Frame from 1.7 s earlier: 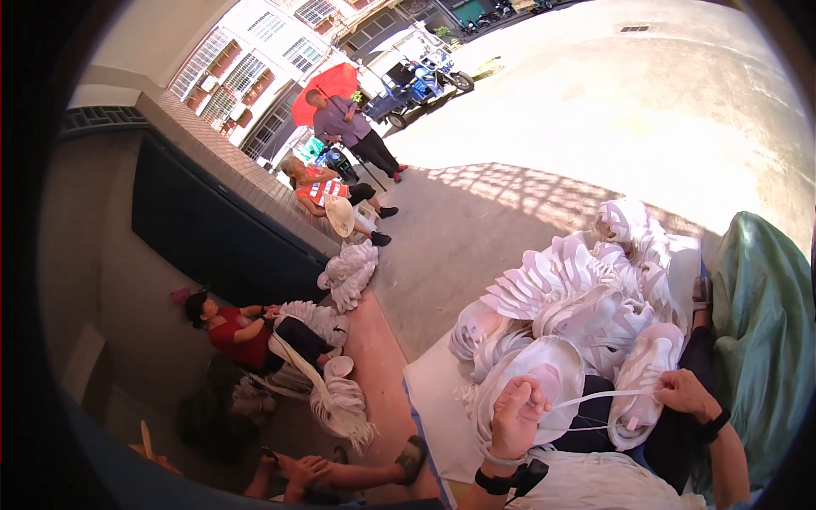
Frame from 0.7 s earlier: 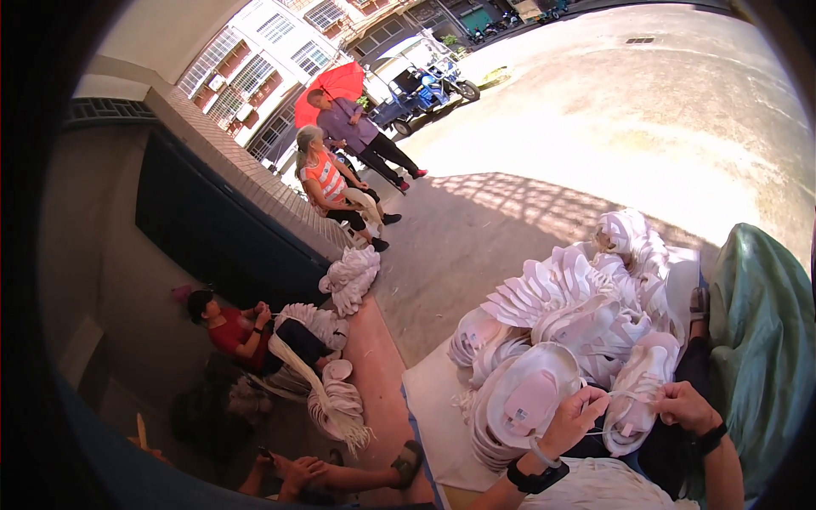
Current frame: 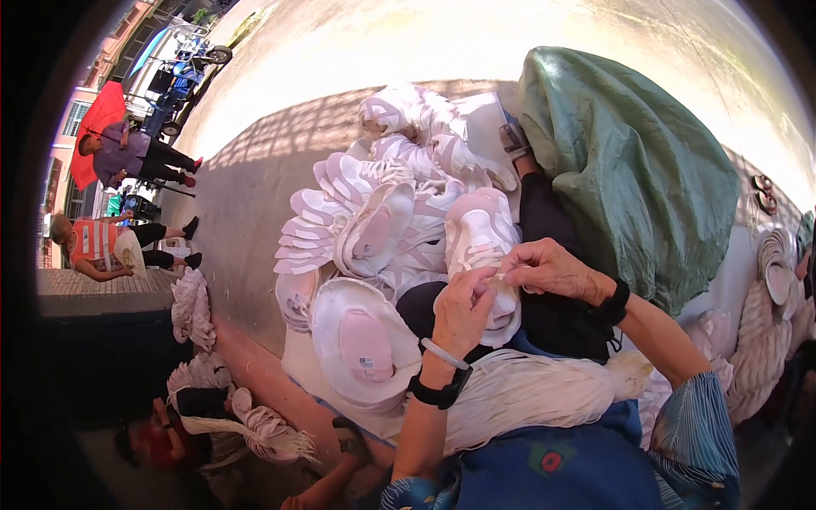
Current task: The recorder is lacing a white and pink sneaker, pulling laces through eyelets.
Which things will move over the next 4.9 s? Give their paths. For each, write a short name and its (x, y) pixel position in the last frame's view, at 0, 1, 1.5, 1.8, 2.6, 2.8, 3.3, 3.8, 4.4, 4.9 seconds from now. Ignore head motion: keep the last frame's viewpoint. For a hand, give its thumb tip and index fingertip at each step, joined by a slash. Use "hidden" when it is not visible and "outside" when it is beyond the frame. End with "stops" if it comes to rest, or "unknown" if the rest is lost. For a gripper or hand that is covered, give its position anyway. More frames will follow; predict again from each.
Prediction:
left hand: (491, 293)/(489, 272) (478, 285)/(477, 284) (471, 291)/(469, 278) (463, 291)/(461, 281) (482, 285)/(473, 286) (479, 292)/(472, 288) (438, 304)/(431, 290) (478, 291)/(468, 279) (478, 289)/(468, 280) (478, 292)/(476, 276)
right hand: (507, 279)/(507, 282) (500, 277)/(490, 274) (506, 270)/(511, 281) (507, 269)/(513, 272) (510, 272)/(512, 272) (500, 282)/(505, 278) (519, 282)/(524, 275) (541, 284)/(546, 279) (502, 276)/(508, 273) (506, 279)/(508, 275)

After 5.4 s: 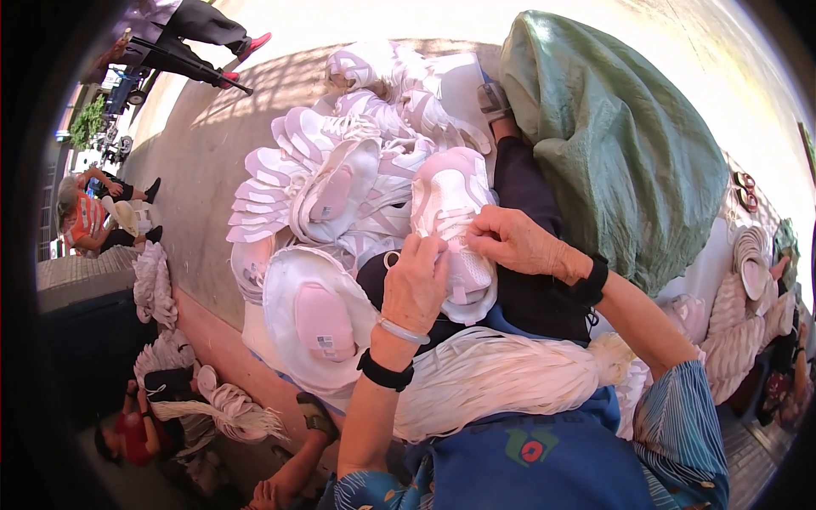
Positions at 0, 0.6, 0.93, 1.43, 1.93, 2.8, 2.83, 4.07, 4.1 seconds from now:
white flat shoelace: (454, 232) (449, 238) (454, 245) (451, 255) (450, 266) (459, 246) (460, 246) (458, 238) (458, 238)
left hand: (444, 255)/(441, 248) (413, 251)/(406, 262) (415, 253)/(406, 253) (277, 303)/(276, 273) (209, 359)/(207, 333) (421, 261)/(419, 257) (420, 260)/(418, 256) (436, 275)/(419, 248) (437, 275)/(420, 248)
right hand: (474, 245)/(474, 240) (465, 231)/(475, 233) (498, 261)/(499, 252) (543, 238)/(556, 257) (570, 194)/(586, 236) (519, 298)/(527, 294) (518, 293)/(526, 288) (491, 248)/(490, 241) (489, 247)/(489, 239)

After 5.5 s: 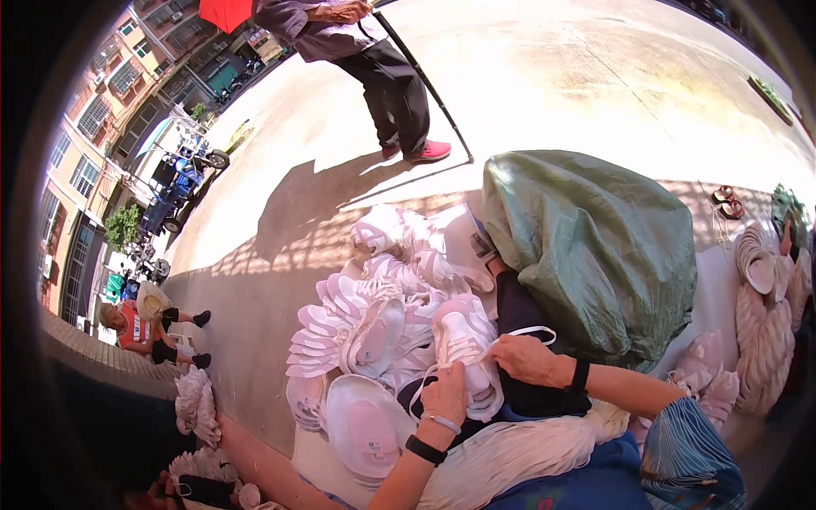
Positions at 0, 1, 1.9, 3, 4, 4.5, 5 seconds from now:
left hand: (459, 382)/(456, 373) (460, 368)/(456, 359) (457, 374)/(452, 370) (452, 370)/(450, 365) (489, 376)/(481, 372) (475, 373)/(469, 367) (477, 363)/(473, 362)
right hand: (499, 359)/(498, 358) (487, 347)/(490, 347) (478, 355)/(484, 353) (478, 353)/(481, 350) (479, 355)/(477, 352) (481, 359)/(481, 358) (485, 353)/(481, 352)

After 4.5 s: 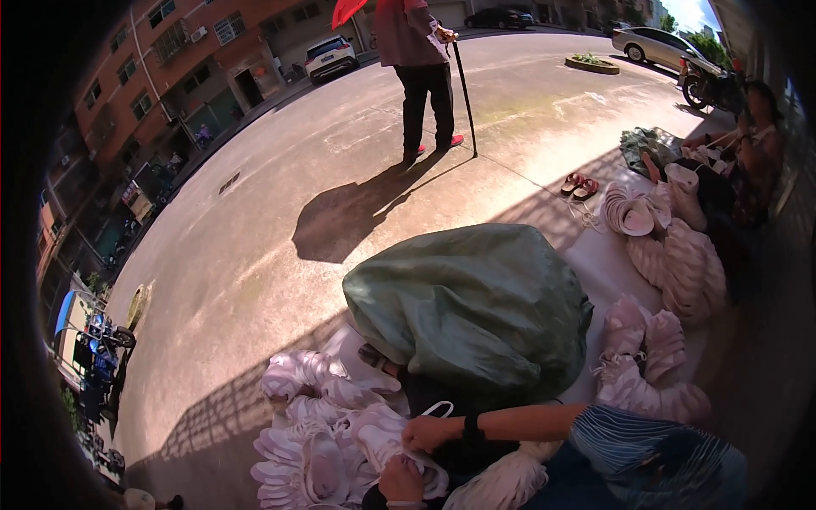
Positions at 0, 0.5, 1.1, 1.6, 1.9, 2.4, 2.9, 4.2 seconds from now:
left hand: (413, 462)/(407, 460) (411, 454)/(409, 455) (413, 453)/(409, 452) (412, 462)/(405, 458) (410, 449)/(404, 442) (410, 457)/(405, 450) stops
right hand: (412, 450)/(413, 448) (412, 444)/(411, 444) (410, 439)/(412, 437) (410, 447)/(414, 445) (417, 435)/(418, 432) (415, 439)/(420, 446) (419, 445)/(422, 445) (407, 446)/(409, 444)

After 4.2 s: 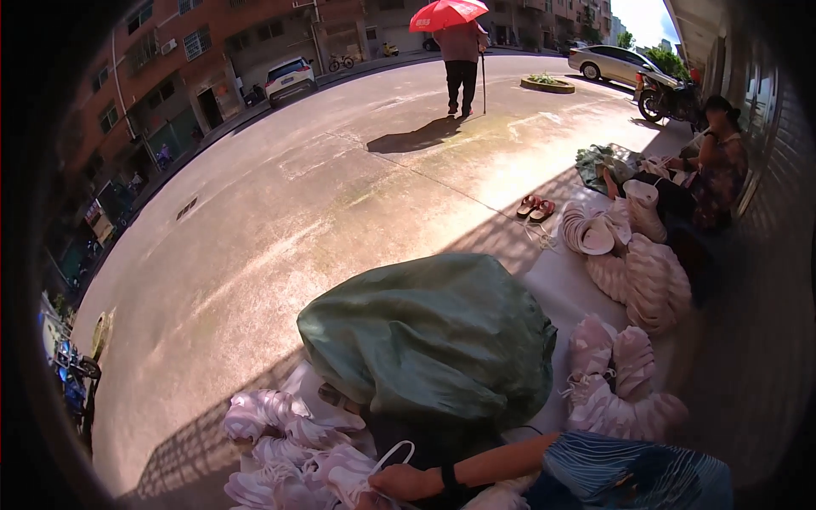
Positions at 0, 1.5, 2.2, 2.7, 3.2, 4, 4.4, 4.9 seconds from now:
white and pink sneaker upper: (353, 479) (356, 501) (359, 502) (357, 501) (355, 509) (362, 497) stops
white flat shoelace: (361, 482) outside (374, 506) outside outside outside outside outside
left hand: (382, 495)/(377, 496) outside outside outside/(397, 496) outside/(397, 506) (363, 508)/(366, 506) stops
right hand: (379, 489)/(380, 487) outside outside outside outside outside outside outside

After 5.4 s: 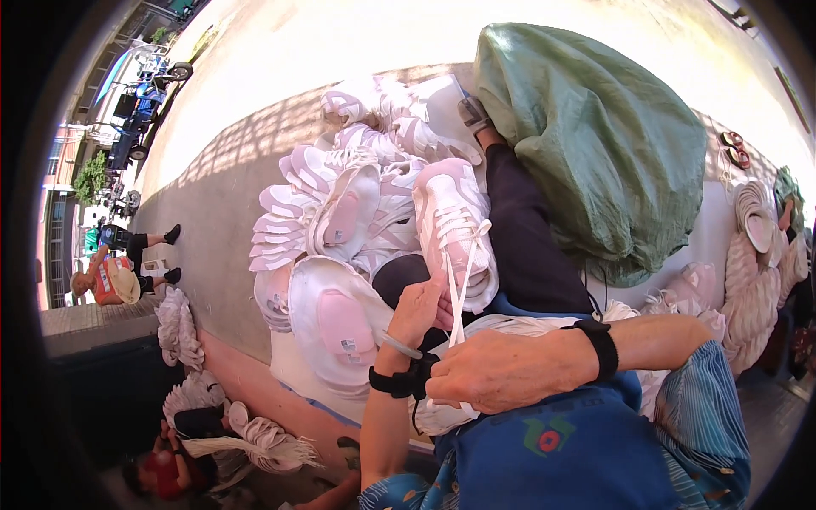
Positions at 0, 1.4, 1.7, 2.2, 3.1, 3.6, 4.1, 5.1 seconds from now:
white and pink sneaker upper: (455, 233) (439, 231) (443, 234) (447, 231) (448, 235) (446, 228) (446, 231) (440, 237)
white flat shoelace: (459, 254) (451, 241) (462, 241) (464, 238) (465, 241) (455, 245) (451, 247) (432, 257)
left hand: (440, 272)/(455, 297) (467, 274)/(478, 274) (480, 260)/(487, 256) (477, 258)/(482, 248) (474, 255)/(490, 246) (450, 274)/(472, 264) (459, 310)/(479, 321) (433, 374)/(455, 392)
right hand: (462, 397)/(457, 391) (470, 240)/(472, 231) (480, 221)/(480, 215) (489, 235)/(495, 229) (496, 239)/(504, 233) (482, 251)/(487, 237) (481, 256)/(486, 242) (489, 247)/(492, 238)

